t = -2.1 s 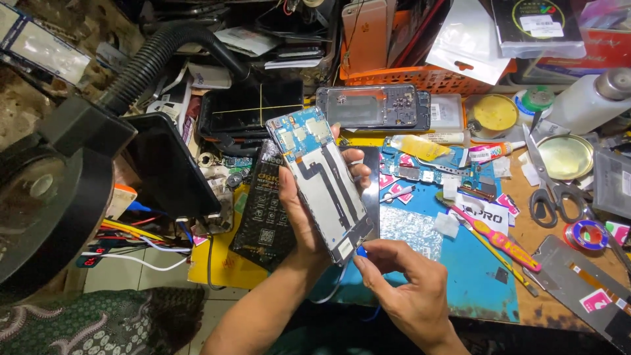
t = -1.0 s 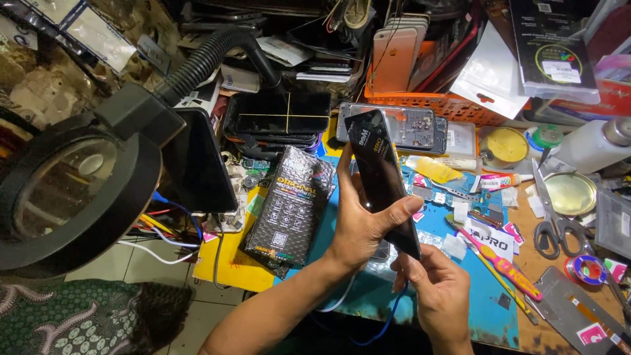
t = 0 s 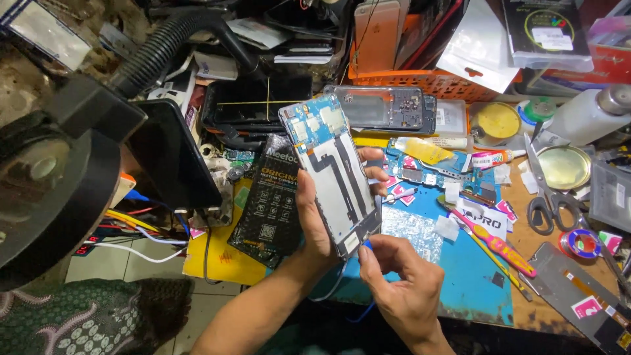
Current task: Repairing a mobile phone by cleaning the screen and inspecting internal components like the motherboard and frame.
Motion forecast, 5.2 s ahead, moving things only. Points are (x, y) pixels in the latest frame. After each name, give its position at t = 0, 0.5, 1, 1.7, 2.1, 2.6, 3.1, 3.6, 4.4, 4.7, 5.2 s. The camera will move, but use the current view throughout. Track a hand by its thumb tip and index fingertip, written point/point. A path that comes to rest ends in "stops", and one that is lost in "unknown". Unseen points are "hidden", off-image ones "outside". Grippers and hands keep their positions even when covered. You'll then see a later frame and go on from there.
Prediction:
opened smartphone with exposed motherboard: (331, 176) (333, 169) (360, 212) (370, 220) (368, 218) (371, 223) (378, 225) (345, 180) (329, 163) (322, 162) (324, 165)
blue USB cable: (367, 312) (384, 311) (418, 297) (420, 293) (420, 292) (409, 304) (408, 306) (404, 312) (385, 312) stops
left hand: (301, 174)/(368, 153) (289, 170)/(382, 151) (323, 188)/(402, 197) (342, 202)/(404, 203) (342, 201)/(407, 197) (349, 207)/(399, 208) (366, 218)/(404, 198) (317, 161)/(370, 140) (277, 150)/(358, 112) (274, 154)/(355, 105) (281, 166)/(356, 111)
right hand: (362, 251)/(364, 244) (399, 238)/(394, 228) (402, 196)/(403, 187) (403, 198)/(407, 199) (410, 199)/(413, 192) (401, 203)/(404, 187) (398, 206)/(397, 192) (412, 231)/(406, 194) (369, 250)/(381, 240) stops

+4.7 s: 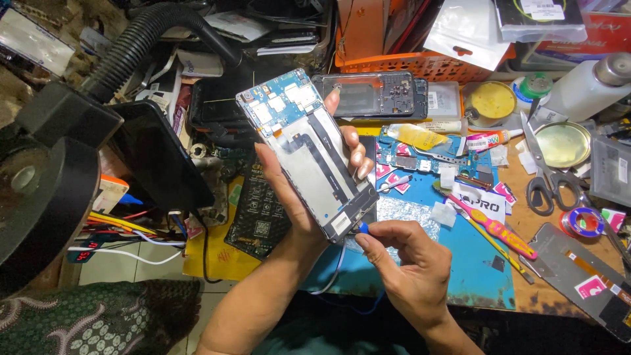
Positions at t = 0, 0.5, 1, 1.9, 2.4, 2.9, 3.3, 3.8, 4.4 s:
opened smartphone with exposed motherboard: (307, 154) (309, 157) (333, 160) (363, 158) (366, 156) stops
blue USB cable: (379, 300) (376, 303) (379, 299) (390, 272) (391, 268) stops
left hand: (257, 148)/(337, 93) (264, 160)/(339, 100) (324, 158)/(332, 114) (341, 176)/(324, 142) stops
right hand: (361, 240)/(372, 229) (360, 239)/(370, 228) (349, 247)/(370, 206) (404, 203)/(400, 173) (397, 209)/(396, 174) (399, 210)/(399, 175) (398, 209)/(398, 174) (400, 210)/(399, 175) (401, 211)/(403, 177)

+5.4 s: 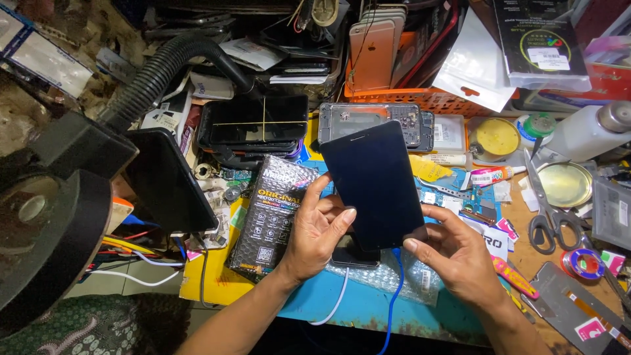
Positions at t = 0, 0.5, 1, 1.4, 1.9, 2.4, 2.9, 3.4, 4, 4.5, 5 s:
opened smartphone with exposed motherboard: (373, 184) (373, 185) (352, 223) (343, 217) (369, 213) (362, 210) (362, 208) (369, 214) (353, 229) (375, 201) (384, 176)
blue USB cable: (394, 299) (397, 303) outside (383, 328) (379, 326) (373, 321) (373, 321) (383, 322) (383, 349) (397, 324) (384, 314)
left hand: (350, 217)/(333, 176) (350, 210)/(335, 169) (326, 206)/(365, 186) (305, 187)/(376, 196) (342, 270)/(316, 206) (342, 267)/(340, 227) (347, 266)/(340, 223) (353, 274)/(337, 225) (308, 218)/(390, 203) (351, 199)/(357, 171) (355, 154)/(356, 153)
right hand: (408, 244)/(409, 210) (409, 246)/(411, 210) (366, 294)/(371, 255) (387, 258)/(378, 231) (400, 258)/(399, 233) (391, 272)/(391, 232) (381, 255)/(391, 220) (388, 257)/(397, 219) (389, 276)/(387, 240) (419, 262)/(416, 240) (409, 234)/(410, 208)

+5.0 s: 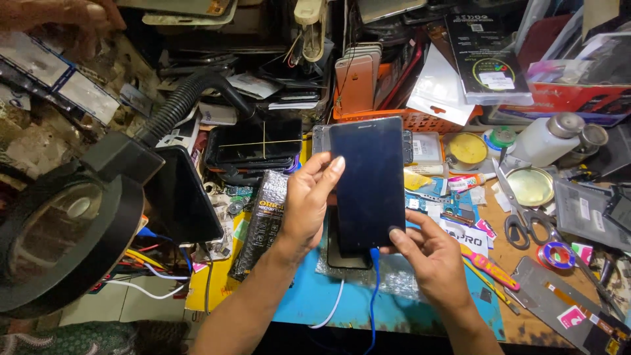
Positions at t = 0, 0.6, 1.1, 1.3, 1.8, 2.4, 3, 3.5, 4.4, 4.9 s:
opened smartphone with exposed motherboard: (368, 182) (374, 128) (367, 135) (365, 140) (367, 184) (379, 192) (390, 211) (391, 214) (387, 208) (378, 201)
blue USB cable: (373, 300) (368, 280) (372, 288) (368, 286) (383, 308) (398, 313) (401, 323) (399, 318) (390, 323) (385, 322)
left hand: (341, 164)/(342, 164) (345, 143)/(354, 135) (360, 167)/(354, 141) (354, 169)/(352, 148) (341, 144)/(334, 119) (322, 148)/(335, 160) (348, 161)/(357, 165) (355, 165)/(362, 166) (353, 160)/(363, 159) (346, 153)/(350, 149)
right hand: (394, 233)/(394, 212) (395, 178)/(397, 158) (382, 188)/(391, 161) (378, 196)/(389, 165) (402, 232)/(403, 205) (418, 247)/(426, 220) (422, 193)/(419, 165) (415, 172)/(416, 153) (417, 173)/(415, 153) (407, 273)/(407, 245)

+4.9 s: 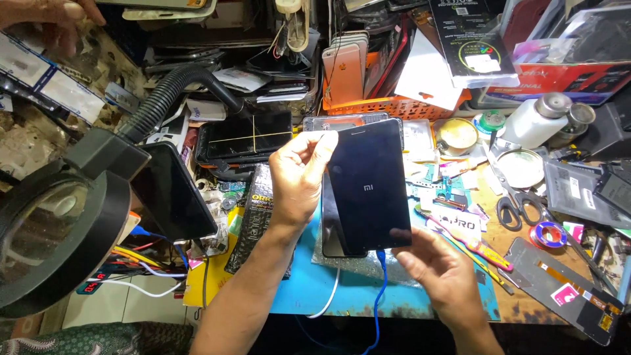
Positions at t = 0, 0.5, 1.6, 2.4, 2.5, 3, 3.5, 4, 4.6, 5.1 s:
opened smartphone with exposed motherboard: (368, 185) (365, 184) (360, 170) (351, 165) (344, 158) (321, 216) (347, 188) (337, 197) (293, 185) (331, 206)
blue USB cable: (377, 303) (375, 305) (393, 296) (416, 306) (417, 297) (425, 303) stops
left hand: (334, 139)/(338, 135) (328, 135)/(333, 130) (302, 136)/(310, 132) (289, 134)/(297, 137) (281, 132)/(289, 144) (306, 155)/(324, 146) (297, 175)/(344, 171) (323, 205)/(333, 188) (278, 198)/(286, 175) (318, 215)/(328, 202)
right hand: (401, 257)/(400, 230) (381, 263)/(380, 255) (391, 241)/(401, 231) (401, 231)/(412, 226) (405, 228)/(415, 219) (364, 237)/(346, 225) (390, 227)/(382, 215) (472, 136)/(487, 105) (505, 74)/(500, 62) (430, 162)/(427, 139)

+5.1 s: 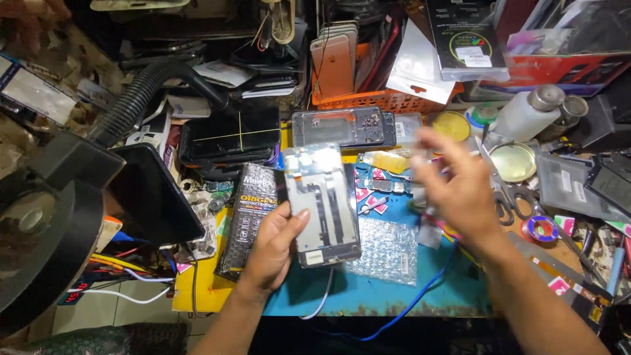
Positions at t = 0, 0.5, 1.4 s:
opened smartphone with exposed motherboard: (321, 205) (390, 208) (339, 213)
left hand: (308, 215)/(319, 201) (318, 244)/(318, 216) (332, 262)/(320, 216)
right hand: (422, 158)/(419, 134) (411, 215)/(407, 192) (354, 221)/(362, 189)

